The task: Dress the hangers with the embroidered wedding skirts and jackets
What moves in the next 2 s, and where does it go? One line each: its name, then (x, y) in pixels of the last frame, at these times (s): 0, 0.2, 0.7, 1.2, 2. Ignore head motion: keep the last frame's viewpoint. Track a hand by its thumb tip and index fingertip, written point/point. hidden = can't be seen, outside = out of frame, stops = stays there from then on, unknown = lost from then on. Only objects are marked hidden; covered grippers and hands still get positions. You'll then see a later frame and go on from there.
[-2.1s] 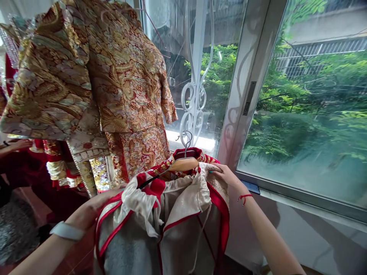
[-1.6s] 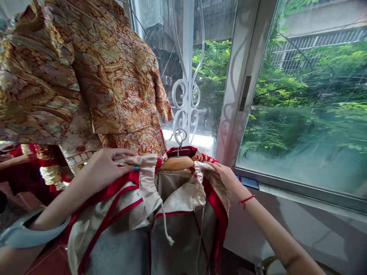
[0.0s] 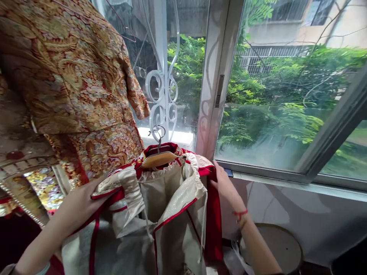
cream embroidered skirt with red trim: (149, 222) (148, 226) (150, 240) (149, 234) (150, 237)
left hand: (113, 191)/(113, 183) (106, 194)/(103, 180) (83, 212)/(87, 196) (161, 266)/(158, 251) (162, 253)/(167, 241)
right hand: (212, 180)/(210, 165) (202, 214)/(203, 202) (157, 232)/(155, 225) (165, 241)/(159, 236) (162, 243)/(159, 243)

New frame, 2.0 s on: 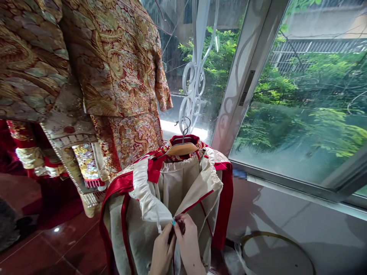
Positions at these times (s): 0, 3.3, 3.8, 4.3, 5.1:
cream embroidered skirt with red trim: (166, 215) (163, 219) (143, 221) (151, 225) (166, 206)
left hand: (176, 231)/(180, 222) (113, 200)/(117, 194) (101, 164)/(99, 156) unknown
right hand: (177, 222)/(174, 221) (177, 154)/(181, 153) (173, 152)/(179, 154) (171, 152)/(179, 154) (172, 153)/(176, 154)

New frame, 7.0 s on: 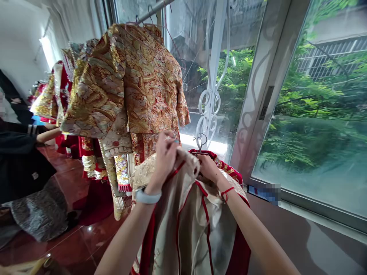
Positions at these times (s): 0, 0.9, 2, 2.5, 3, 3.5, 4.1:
left hand: (177, 147)/(174, 144) (200, 175)/(203, 167) (205, 210)/(197, 199) unknown
right hand: (190, 164)/(193, 165) (232, 179)/(230, 168) (214, 204)/(219, 195) (219, 208)/(214, 205) (214, 213)/(205, 211) (215, 199)/(207, 201) (211, 190)/(213, 191)

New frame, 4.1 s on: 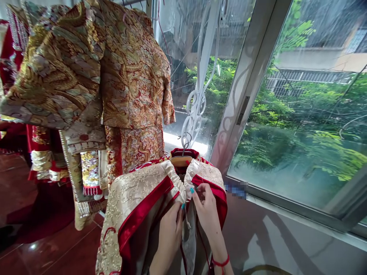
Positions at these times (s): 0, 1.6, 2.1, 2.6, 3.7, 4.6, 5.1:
cream embroidered skirt with red trim: (162, 220) (161, 235) (148, 232) (163, 216) (172, 211) (171, 206) (167, 211)
right hand: (193, 189)/(194, 191) (167, 179)/(170, 187) (175, 191)/(178, 201) (215, 196)/(220, 182) (237, 185)/(232, 188) (226, 166)/(220, 162) (221, 169)/(214, 168)

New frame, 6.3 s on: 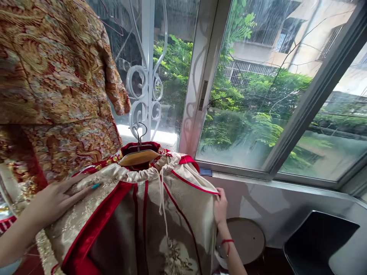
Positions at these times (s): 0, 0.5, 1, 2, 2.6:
cream embroidered skirt with red trim: (138, 222) (130, 225) (126, 246) (117, 246) (121, 243)
right hand: (212, 195)/(211, 193) (173, 166)/(171, 153) (143, 157)/(137, 154) (137, 162)/(133, 156) (138, 161)/(136, 157)

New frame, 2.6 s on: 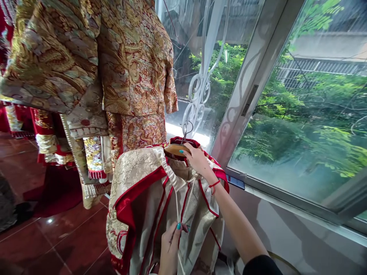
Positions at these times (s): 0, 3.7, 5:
cream embroidered skirt with red trim: (165, 210) (171, 205) (172, 200)
left hand: (179, 225)/(186, 234) (148, 225)/(153, 213) unknown
right hand: (183, 151)/(181, 147) (184, 203)/(183, 206) (215, 186)/(209, 189)

